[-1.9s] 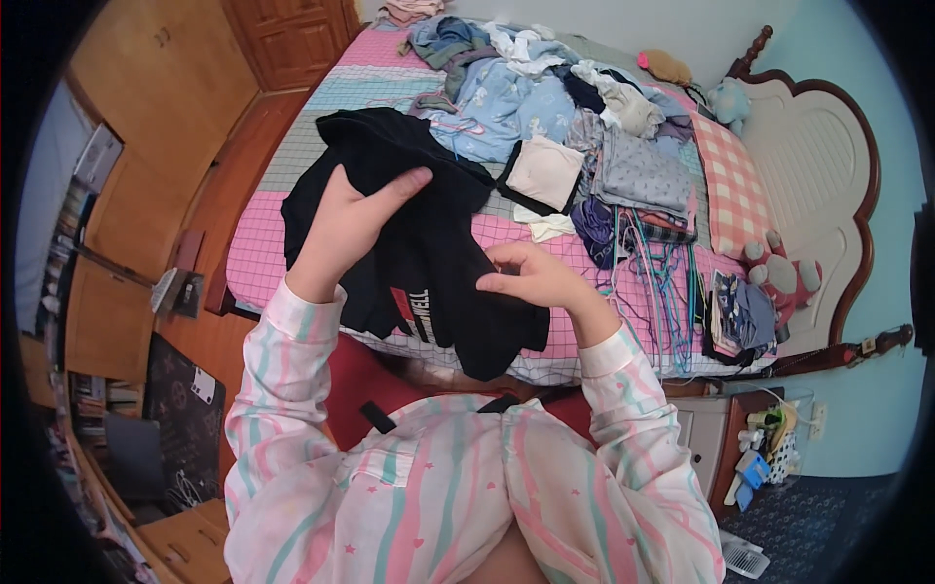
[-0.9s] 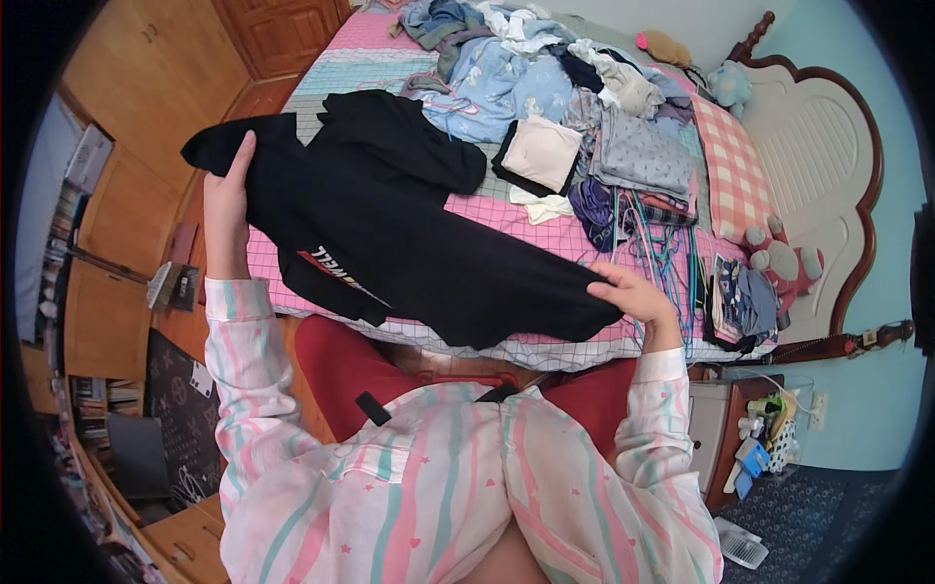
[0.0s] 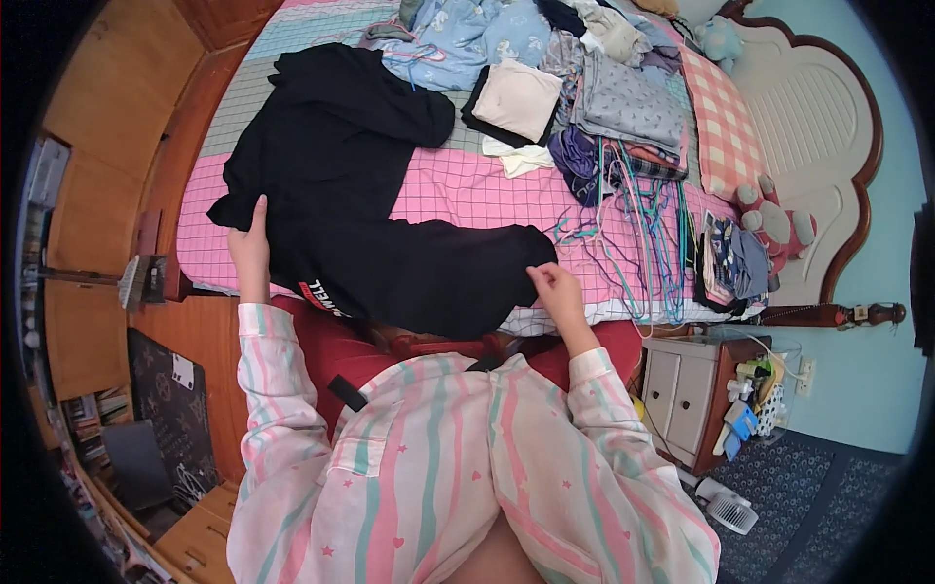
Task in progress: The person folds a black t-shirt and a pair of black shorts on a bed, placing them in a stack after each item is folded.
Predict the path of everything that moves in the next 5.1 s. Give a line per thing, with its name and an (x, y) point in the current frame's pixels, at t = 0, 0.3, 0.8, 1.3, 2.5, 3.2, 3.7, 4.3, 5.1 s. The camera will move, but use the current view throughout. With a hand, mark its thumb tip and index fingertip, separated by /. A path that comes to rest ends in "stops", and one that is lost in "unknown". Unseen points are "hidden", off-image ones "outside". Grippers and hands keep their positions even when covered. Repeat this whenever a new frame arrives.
black t-shirt with printed logo: (387, 270) (384, 270) (381, 262) (375, 233) (402, 136) (410, 96) (440, 99) (444, 194) (435, 157)
left hand: (261, 196)/(263, 203) (259, 196)/(260, 199) (236, 194)/(241, 194) (185, 178)/(201, 166) unknown
right hand: (530, 270)/(536, 276) (506, 286)/(524, 279) (569, 259)/(577, 247) (635, 221)/(634, 200) (780, 139)/(774, 113) (698, 50)/(691, 35) (706, 176)/(701, 161) (615, 265)/(610, 256) (598, 176)/(604, 169)

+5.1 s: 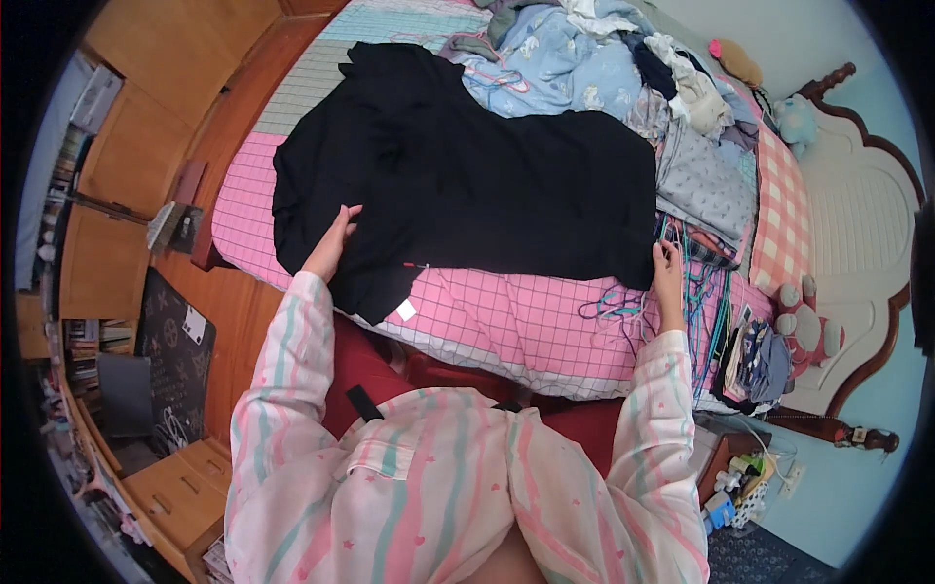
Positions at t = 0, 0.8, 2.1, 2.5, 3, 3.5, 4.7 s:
black t-shirt with printed logo: (497, 193) (488, 213) (470, 241) (462, 241) (453, 232) (457, 237) (466, 233)
left hand: (343, 209)/(360, 209) (326, 224)/(322, 222) (422, 290)/(411, 253) (353, 277)/(335, 255) (345, 264)/(340, 254) (353, 260)/(340, 255) (348, 242)/(341, 250)
right hand: (653, 247)/(660, 239) (663, 269)/(671, 259) (541, 288)/(556, 257) (416, 244)/(432, 205) (429, 208)/(440, 197) (437, 243)/(444, 225) (474, 308)/(462, 292)

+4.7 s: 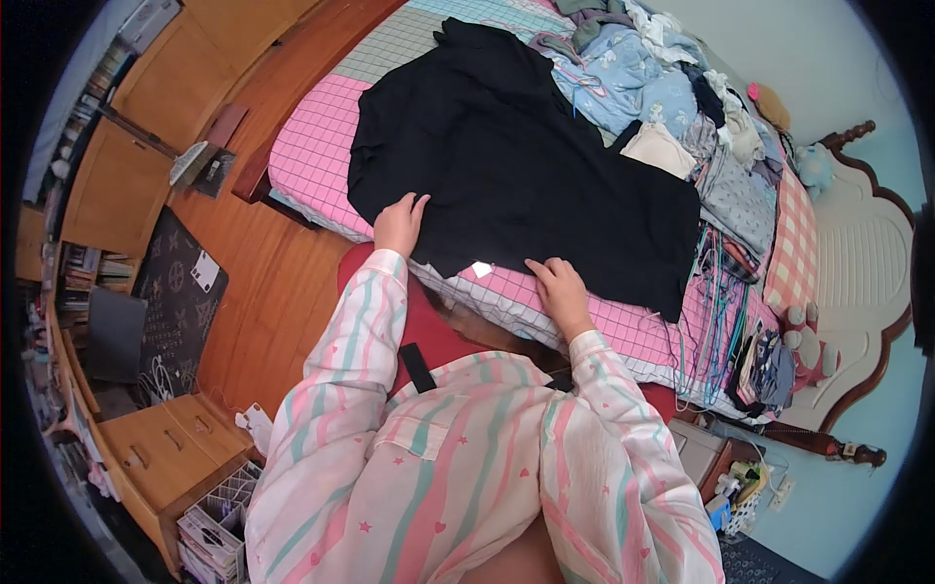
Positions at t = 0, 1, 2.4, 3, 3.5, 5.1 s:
black t-shirt with printed logo: (544, 209) (544, 218) (547, 222) (573, 217) hidden (562, 212)
left hand: (424, 197)/(412, 205) (446, 201)/(422, 194) (424, 248)/(416, 202) (550, 269)/(563, 239) unknown
right hand: (538, 281)/(529, 263) (496, 214)/(511, 222) (506, 282)/(493, 259) (656, 330)/(667, 319) (680, 339)/(685, 333) (674, 283)/(663, 290)

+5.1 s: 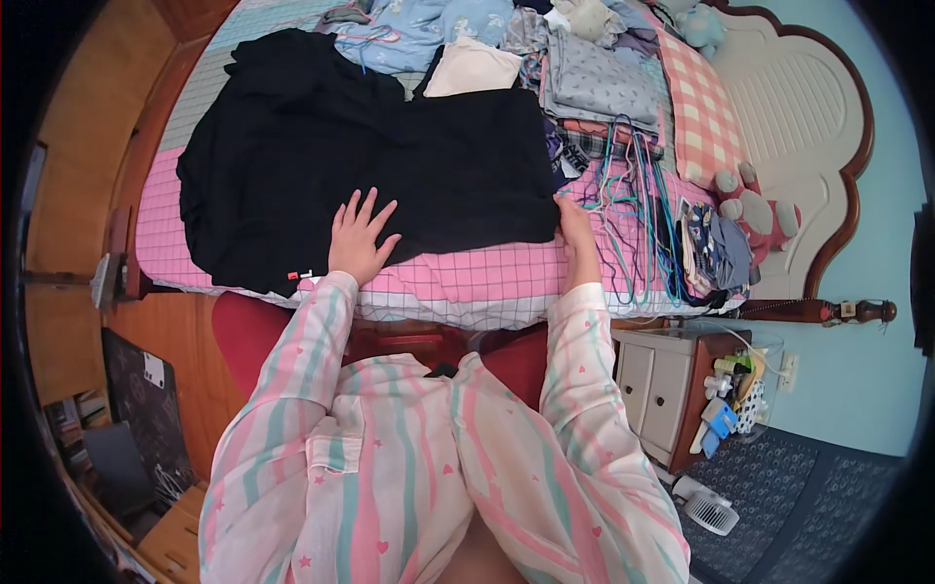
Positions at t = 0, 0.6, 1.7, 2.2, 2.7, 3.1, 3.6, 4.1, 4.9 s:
black t-shirt with printed logo: (397, 175) (394, 178) (387, 186) (386, 189) (390, 189) (393, 188) (390, 191) (386, 189) (375, 195)
right hand: (554, 195)/(546, 207) (557, 187)/(551, 194) (533, 233)/(519, 205) (537, 238)/(519, 213) (523, 202)/(525, 190) (537, 194)/(536, 186) (415, 242)/(420, 210) unknown

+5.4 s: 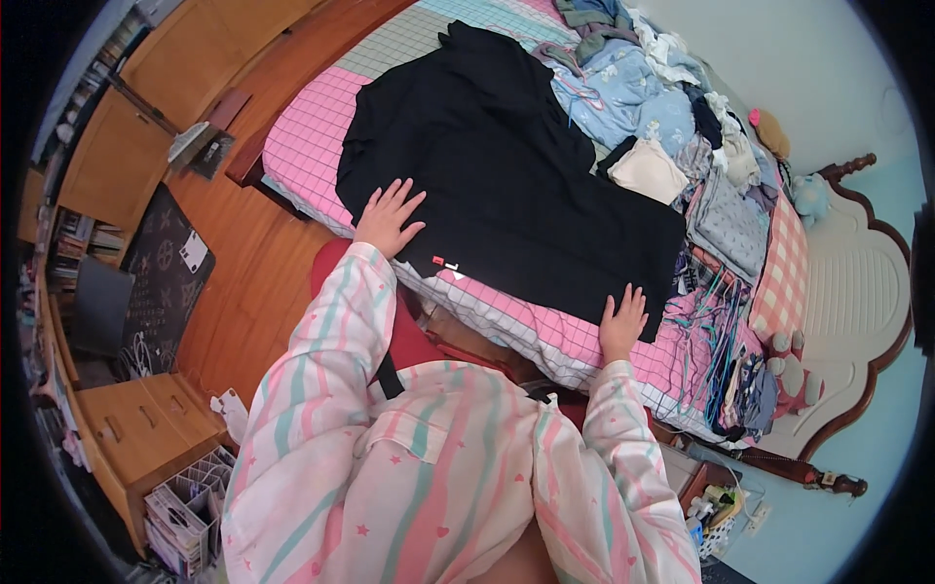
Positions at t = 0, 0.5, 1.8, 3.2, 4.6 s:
black t-shirt with printed logo: (533, 231) (514, 214) (503, 209) (516, 228) (530, 237)
left hand: (420, 225)/(422, 194) (392, 208)/(399, 192) (388, 208)/(387, 194) (373, 213)/(382, 212) (474, 266)/(486, 246)
right hand: (610, 300)/(631, 285) (513, 206)/(528, 182) (476, 170)/(488, 160) (495, 268)/(491, 267) (513, 206)/(505, 194)

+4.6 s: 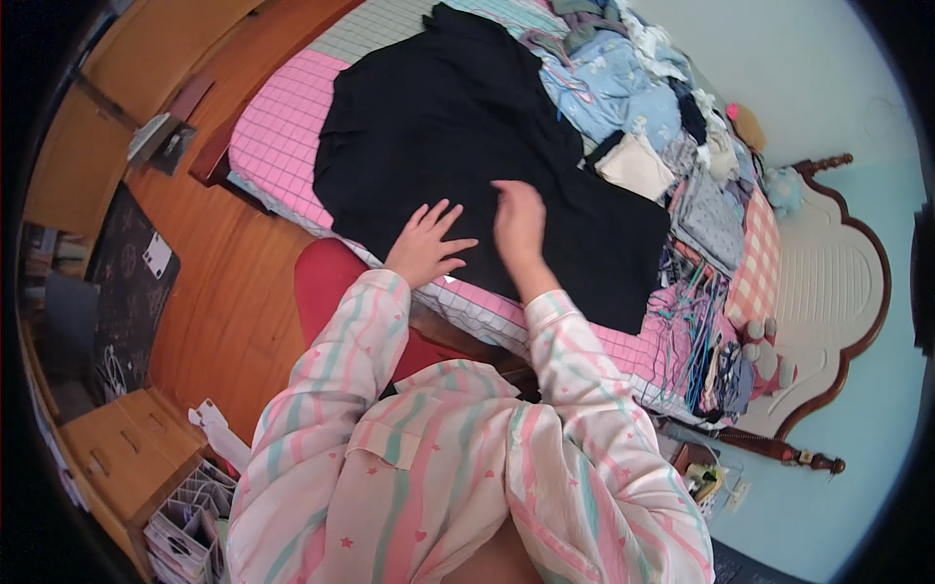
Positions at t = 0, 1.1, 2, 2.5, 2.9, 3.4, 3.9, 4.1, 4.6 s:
black t-shirt with printed logo: (519, 234) (526, 221) (515, 227) (505, 217) (506, 219) (513, 221) (506, 225) (507, 229) (502, 219)
left hand: (460, 264)/(472, 243) (424, 239)/(426, 202) (477, 232)/(473, 192) (481, 237)/(476, 196) (481, 236)/(476, 196) (468, 226)/(464, 189) (411, 143)/(409, 131) (417, 142)/(417, 123) (422, 128)/(430, 126)
right hand: (501, 201)/(493, 188) (604, 299)/(620, 282) (546, 245)/(557, 225) (508, 102)/(518, 124) (529, 84)/(533, 84) (498, 160)/(498, 165) (481, 227)/(479, 226) (498, 206)/(500, 196) (506, 191)/(503, 182)

